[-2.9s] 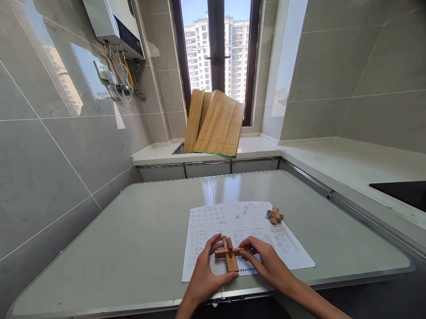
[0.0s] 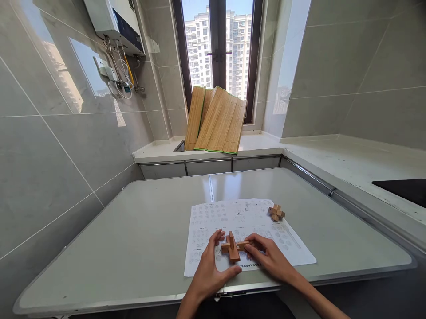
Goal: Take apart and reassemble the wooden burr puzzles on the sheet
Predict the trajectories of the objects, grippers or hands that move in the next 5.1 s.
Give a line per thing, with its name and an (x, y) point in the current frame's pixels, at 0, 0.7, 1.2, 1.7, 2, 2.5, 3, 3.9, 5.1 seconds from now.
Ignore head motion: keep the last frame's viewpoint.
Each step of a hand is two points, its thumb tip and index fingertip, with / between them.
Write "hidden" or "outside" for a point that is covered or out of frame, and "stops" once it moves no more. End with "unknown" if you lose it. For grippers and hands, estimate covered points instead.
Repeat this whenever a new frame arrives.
reddish-brown notched wooden puzzle slat: (234, 253) (235, 249) (212, 215) (198, 216) stops
reddish-brown notched wooden puzzle slat: (236, 246) (239, 248) (236, 247) (238, 246) (237, 246) (244, 240) (229, 238) (220, 220) (194, 220)
reddish-brown slotted wooden puzzle slat: (232, 243) (232, 242) (232, 248) (232, 247) (232, 246) (239, 240) (213, 238) (165, 235) (192, 228)
left hand: (237, 269)/(222, 231) (235, 261)/(222, 226) (217, 222)/(201, 205) (203, 221)/(190, 209) (205, 221)/(193, 210) (234, 231)/(247, 237) (210, 229)/(219, 229) (170, 230)/(174, 225) (187, 223)/(177, 219)
right hand: (245, 245)/(245, 249) (245, 245)/(242, 247) (245, 243)/(243, 247) (246, 243)/(243, 246) (246, 243)/(243, 246) (252, 238)/(248, 243) (238, 234)/(235, 240) (229, 219)/(229, 225) (201, 221)/(203, 215)

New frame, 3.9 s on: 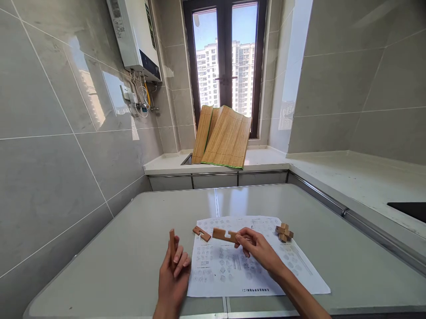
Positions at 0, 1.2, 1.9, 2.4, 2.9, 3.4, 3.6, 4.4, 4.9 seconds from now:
reddish-brown notched wooden puzzle slat: (226, 236) (200, 234) stops
reddish-brown slotted wooden puzzle slat: (172, 247) (198, 242) stops
light tan chunky wooden burr puzzle: (284, 233) (284, 233) (284, 233) (281, 230) (239, 251) (237, 255) (235, 255) (232, 268) (233, 268)
left hand: (177, 243)/(181, 238) (193, 237)/(184, 233) (197, 270)/(197, 262) (197, 270)/(198, 266) (244, 269)/(236, 241) (247, 271)/(237, 242) (245, 271)/(237, 244) (240, 285)/(234, 259) (242, 289)/(237, 264)
right hand: (234, 235)/(235, 242) (207, 236)/(209, 229) (286, 235)/(287, 233) (283, 228)/(286, 233) (250, 251)/(245, 256) (244, 266)/(237, 259) (239, 267)/(232, 263) (239, 273)/(235, 270) (241, 270)/(237, 266)

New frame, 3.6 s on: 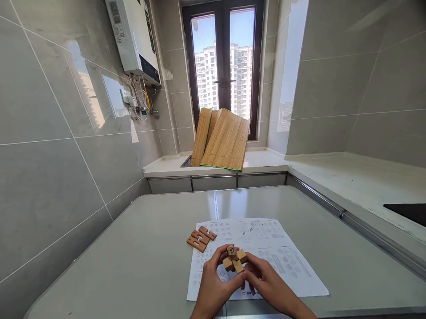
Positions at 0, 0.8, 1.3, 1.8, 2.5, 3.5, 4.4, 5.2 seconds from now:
light tan chunky wooden burr puzzle: (234, 259) (231, 271) (232, 271) (232, 266) (224, 272) (224, 274) (227, 270) (193, 260)
left hand: (244, 275)/(236, 247) (240, 288)/(233, 262) (242, 293)/(237, 267) (235, 283)/(225, 256) (219, 265)/(220, 265) (229, 298)/(218, 262) (234, 286)/(225, 253) (198, 261)/(189, 247)
right hand: (238, 270)/(232, 267) (238, 276)/(235, 274) (241, 273)/(237, 269) (242, 269)/(238, 265) (235, 292)/(231, 287) (237, 277)/(236, 278) (252, 268)/(251, 275) (251, 266)/(250, 275)

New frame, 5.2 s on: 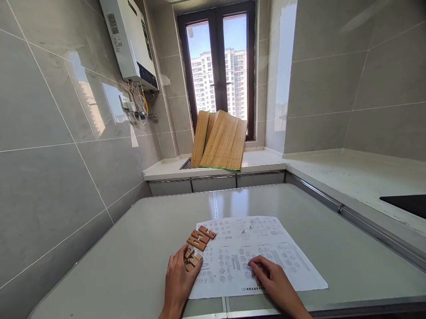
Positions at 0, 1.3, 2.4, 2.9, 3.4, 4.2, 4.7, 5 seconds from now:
reddish-brown notched wooden puzzle slat: (207, 232) (207, 232) (207, 232) (207, 232) (207, 232) (208, 233) (218, 235) (240, 250)
reddish-brown notched wooden puzzle slat: (200, 237) (200, 237) (200, 237) (200, 237) (200, 237) hidden hidden (233, 250)
light tan chunky wooden burr puzzle: (192, 259) (184, 268) (183, 268) (183, 268) (183, 267) (186, 266) stops
left hand: (198, 259)/(189, 246) (187, 260)/(184, 254) (188, 261)/(185, 255) (188, 261)/(185, 255) (188, 261)/(185, 255) (208, 245)/(205, 230) (220, 248)/(221, 237) (240, 269)/(244, 251)

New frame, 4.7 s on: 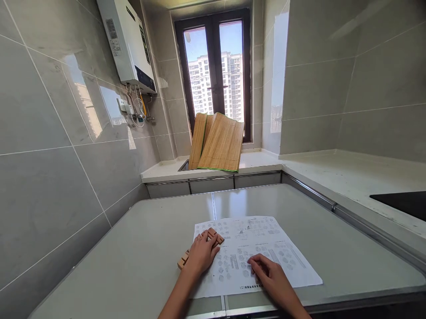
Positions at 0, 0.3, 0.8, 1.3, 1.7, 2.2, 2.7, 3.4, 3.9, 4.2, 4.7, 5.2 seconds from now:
reddish-brown notched wooden puzzle slat: (216, 236) (238, 249) (246, 254) (251, 252) (244, 257) (243, 260) (245, 260) (245, 265) (244, 263) (243, 262) (240, 258) (245, 261)
reddish-brown notched wooden puzzle slat: hidden (231, 249) (239, 255) (236, 265) stops
reddish-brown slotted wooden puzzle slat: hidden hidden (232, 262) (229, 247) (225, 241) (233, 245) (233, 246) (233, 247) (232, 246) (231, 246) (238, 253) (241, 255)
left hand: (219, 248)/(220, 237) (239, 268)/(242, 251) (243, 277)/(238, 243) (233, 248)/(229, 234) (213, 234)/(228, 235) (222, 239)/(234, 239) (224, 242)/(234, 239) (225, 243)/(235, 240) (226, 243)/(234, 240) (226, 244)/(233, 240) (243, 269)/(235, 243) (246, 274)/(237, 243)
right hand: (250, 259)/(248, 267) (251, 259)/(249, 266) (249, 267)/(245, 255) (251, 261)/(251, 259) (252, 267)/(251, 264) (254, 270)/(253, 266) (259, 267)/(251, 266) (256, 273)/(250, 271) (255, 270)/(249, 266) (254, 269)/(246, 262) (254, 261)/(247, 264) (256, 258)/(250, 260)

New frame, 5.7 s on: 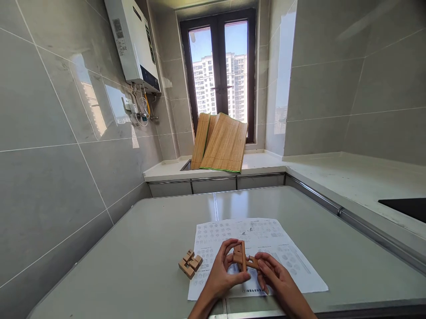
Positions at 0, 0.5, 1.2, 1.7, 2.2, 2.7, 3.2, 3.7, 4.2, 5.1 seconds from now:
reddish-brown notched wooden puzzle slat: (247, 261) (248, 261) (247, 262) (246, 261) (242, 257) (236, 256) (236, 249) (234, 248) (234, 250) (236, 247)
reddish-brown slotted wooden puzzle slat: (244, 256) (242, 257) (242, 258) (242, 258) (238, 257) (233, 255) (231, 249) (230, 246) (226, 245) (222, 247)
left hand: (249, 279)/(239, 243) (236, 251)/(241, 247) (242, 256)/(248, 263) (241, 255)/(246, 258) (228, 243)/(242, 246) (224, 242)/(235, 240) (230, 248)/(234, 243) (230, 246)/(233, 243) (224, 241)/(230, 239) (220, 241)/(225, 241)
right hand: (259, 260)/(253, 260) (258, 261)/(252, 260) (255, 265)/(251, 262) (254, 264)/(251, 261) (251, 261)/(248, 258) (246, 259)/(243, 256) (244, 255)/(242, 251) (241, 253)/(240, 250) (246, 250)/(244, 243) (243, 251)/(246, 261)

